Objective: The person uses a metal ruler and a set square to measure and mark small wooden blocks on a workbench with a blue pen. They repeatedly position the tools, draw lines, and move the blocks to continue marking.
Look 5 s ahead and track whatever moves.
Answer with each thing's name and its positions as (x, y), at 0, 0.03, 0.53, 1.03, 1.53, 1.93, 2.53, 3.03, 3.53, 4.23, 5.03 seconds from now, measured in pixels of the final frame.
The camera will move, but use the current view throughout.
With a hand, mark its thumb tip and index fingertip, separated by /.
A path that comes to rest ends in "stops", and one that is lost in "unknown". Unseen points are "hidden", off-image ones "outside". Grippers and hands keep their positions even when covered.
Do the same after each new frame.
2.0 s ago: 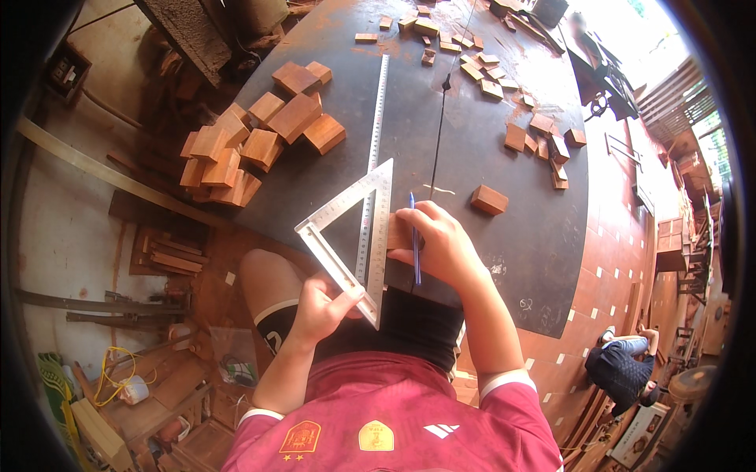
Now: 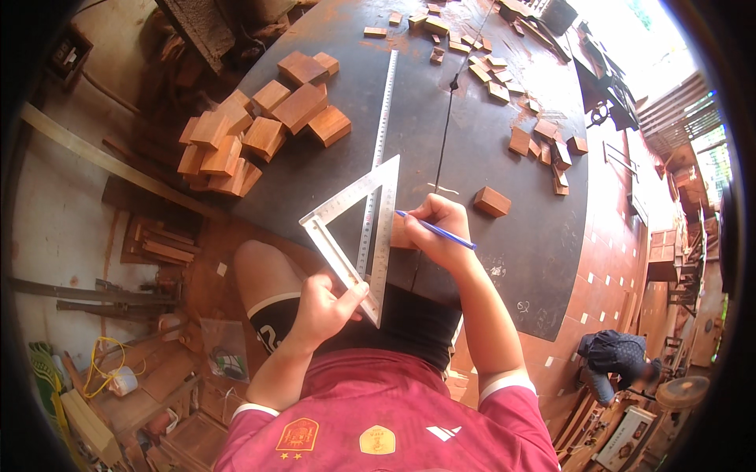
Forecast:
metal set square: (382, 240) (381, 241) (383, 237) (379, 238) (375, 233) (392, 242) (394, 242) (395, 242) (399, 239) (406, 241) (369, 234)
blue pen: (436, 230) (436, 232) (435, 231) (453, 234) (444, 231) (452, 224) (448, 225) (446, 234) (465, 226) (455, 226) (450, 233)
left hand: (364, 286)/(363, 286) (364, 287)/(363, 287) (365, 284)/(361, 280) (358, 285)/(360, 284) (355, 285)/(357, 282) (371, 290)/(372, 286) (376, 291)/(372, 287) (378, 292)/(374, 286) (380, 290)/(378, 286) (390, 290)/(385, 286) (352, 285)/(351, 281)
right hand: (406, 219)/(418, 226) (406, 220)/(419, 227) (403, 216)/(418, 225) (419, 231)/(430, 236) (412, 223)/(419, 223) (422, 213)/(432, 219) (420, 214)/(429, 221) (415, 227)/(430, 233) (433, 217)/(446, 226) (430, 215)/(442, 224) (415, 225)/(430, 232)

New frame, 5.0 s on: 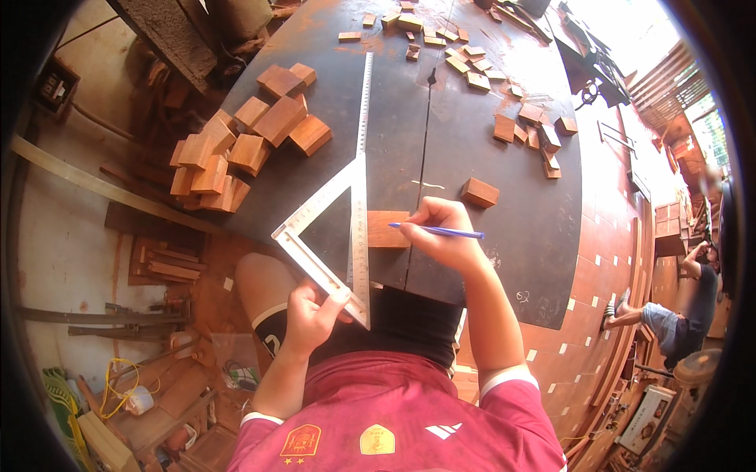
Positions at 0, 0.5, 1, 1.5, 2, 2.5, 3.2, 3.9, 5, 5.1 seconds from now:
metal set square: (358, 238) (368, 241) (370, 242) (365, 243) (317, 231) stops
long metal ruler: (361, 145) (361, 145) (361, 145) (361, 145) (361, 145) (361, 145) (361, 145) (359, 154) (324, 157) (330, 157)
blue pen: (437, 230) (425, 235) (423, 236) (426, 247) (417, 228) (430, 209) (444, 211) (409, 216) (390, 250) (389, 251)
reddish wooden block: (386, 229) (386, 229) (386, 229) (386, 229) (386, 229) (389, 197) (393, 219) (395, 218) (373, 254) (372, 255)
left hand: (344, 291)/(344, 287) (352, 291)/(349, 288) (352, 293)/(351, 286) (346, 289)/(346, 288) (297, 270)/(299, 271) (293, 265)/(295, 272) (299, 274)/(299, 284) (358, 275)/(342, 270) (340, 273)/(339, 268) (341, 271)/(340, 267)
right hand: (400, 226)/(417, 231) (397, 233)/(409, 236) (395, 236)/(406, 238) (399, 250)/(406, 252) (401, 249)/(400, 208) (400, 202)/(411, 186) (412, 205)/(411, 202) (395, 238)/(400, 186) (387, 279)/(365, 233) (386, 279)/(364, 233)

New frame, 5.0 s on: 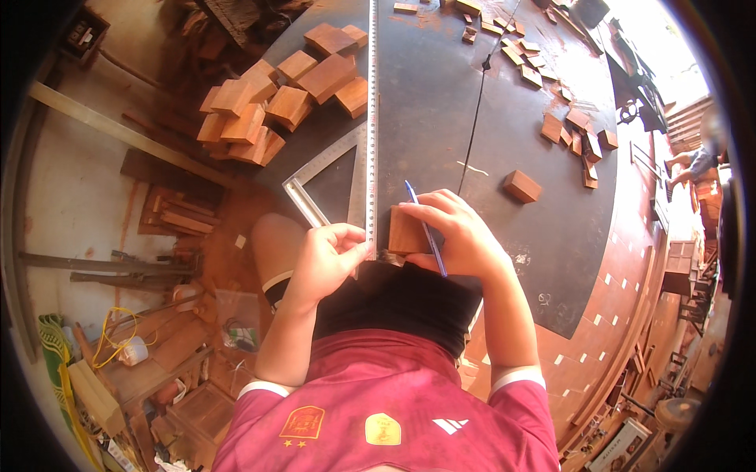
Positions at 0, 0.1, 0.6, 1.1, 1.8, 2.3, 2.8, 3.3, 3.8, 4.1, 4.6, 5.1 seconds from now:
long metal ruler: (372, 122) (379, 122) (388, 132) (384, 132) (388, 128) stops
blue pen: (426, 229) (425, 229) (424, 229) (432, 226) (445, 247) (442, 248) (441, 249) (441, 250) (444, 242) stops
left hand: (369, 244)/(368, 240) (370, 243)/(369, 238) (379, 240)/(378, 237) stops
right hand: (418, 258)/(404, 207) (417, 258)/(404, 207) (417, 258)/(403, 207) (413, 245)/(409, 201) (412, 246)/(423, 245) (408, 248)/(422, 247) (409, 248)/(422, 248) (409, 249)/(421, 248) (410, 234)/(425, 234) stops

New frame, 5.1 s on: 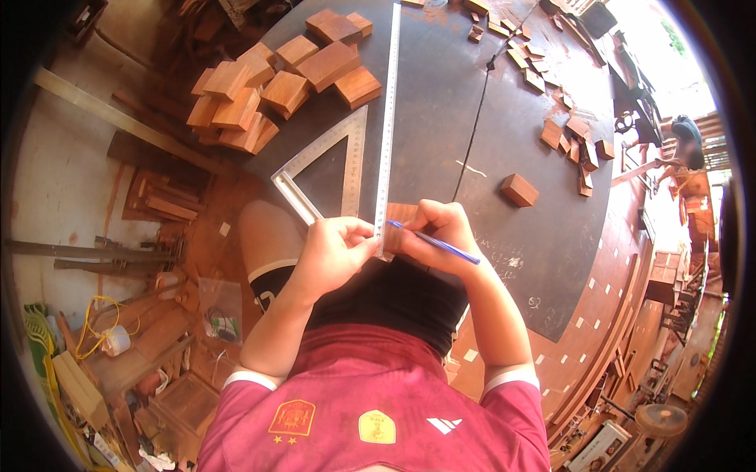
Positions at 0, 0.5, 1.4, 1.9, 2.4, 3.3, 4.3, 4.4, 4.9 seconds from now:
metal set square: (351, 186) (351, 186) (351, 186) (351, 186) (350, 186) (388, 227) stops
long metal ruler: (389, 124) (385, 119) (395, 103) (401, 95) stops
blue pen: (435, 242) (422, 242) (424, 237) (404, 241) (426, 214) (447, 218) stops
left hand: (375, 240)/(375, 235) (368, 239)/(370, 235) (373, 207)/(374, 197) (270, 210)/(264, 201) (305, 213)/(308, 214) (335, 253)/(336, 253) (345, 260)/(345, 258) stops
right hand: (400, 234)/(413, 235) (392, 237)/(407, 234) (408, 216)/(422, 217) (389, 265)/(383, 216) (396, 249)/(415, 186) (422, 203)/(433, 181) (417, 208)/(424, 209) stops

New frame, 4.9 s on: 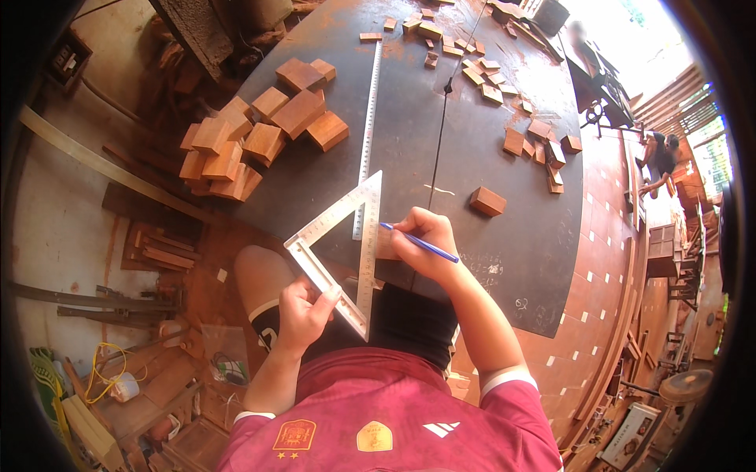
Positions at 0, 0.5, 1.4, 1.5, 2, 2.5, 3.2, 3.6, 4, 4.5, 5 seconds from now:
metal set square: (367, 253) (367, 252) (378, 258) (380, 256) (386, 252) (387, 257) (383, 253) (383, 252) (382, 253) (382, 252) (367, 251)
blue pen: (421, 242) (417, 244) (442, 241) (437, 242) (429, 241) (420, 240) (425, 240) (434, 242) (442, 236) (447, 233) (449, 234)
left hand: (335, 287)/(334, 289) (338, 286)/(337, 287) (347, 292)/(348, 287) (350, 292)/(349, 286) (346, 287)/(345, 284) (344, 282)/(340, 283) (343, 276)/(340, 285) (347, 278)/(344, 287) (347, 279)/(346, 283) (347, 279)/(346, 283) (331, 278)/(332, 283)
right hand: (393, 231)/(402, 235) (393, 233)/(399, 236) (415, 230)/(425, 236) (411, 231)/(421, 238) (402, 230)/(410, 234) (398, 227)/(405, 230) (401, 226)/(407, 229) (408, 230)/(413, 233) (415, 224)/(420, 227) (418, 220)/(423, 221) (420, 222)/(427, 226)

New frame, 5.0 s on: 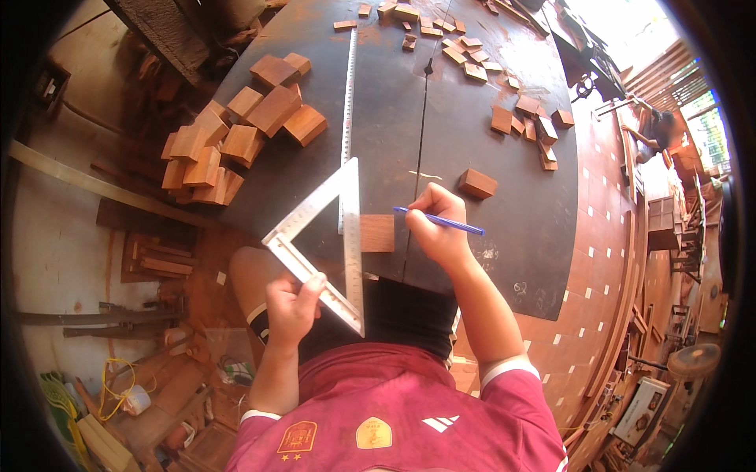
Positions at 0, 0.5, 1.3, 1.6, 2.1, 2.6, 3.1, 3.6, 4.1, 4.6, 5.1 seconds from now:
metal set square: (352, 245) (366, 246) (369, 246) (369, 246) (369, 245) (318, 236) (302, 222) stops
blue pen: (439, 221) (425, 225) (420, 227) (420, 232) (433, 233) (436, 225) (432, 221) (421, 230) (427, 229) (421, 235) (418, 236)
reddish wooden block: (372, 232) (372, 232) (372, 232) (372, 232) (372, 232) (372, 232) (372, 232) (372, 232) (370, 233) (234, 135) (243, 105)
left hand: (320, 276)/(322, 280) (335, 279)/(336, 282) (337, 278)/(339, 283) (340, 279)/(341, 281) (337, 278)/(338, 279) (281, 265)/(287, 271) (253, 237)/(255, 239) (340, 281)/(329, 250) (355, 258)/(349, 217) (235, 159)/(209, 131) (259, 150)/(230, 117)
right hand: (408, 211)/(416, 214) (396, 220)/(403, 223) (393, 221)/(398, 222) (392, 224)/(400, 226) (398, 232)/(411, 236) (406, 211)/(411, 213) (405, 205)/(410, 203) (400, 207)/(405, 201) (404, 205)/(411, 200) (397, 210)/(402, 207) (397, 213)/(403, 206)

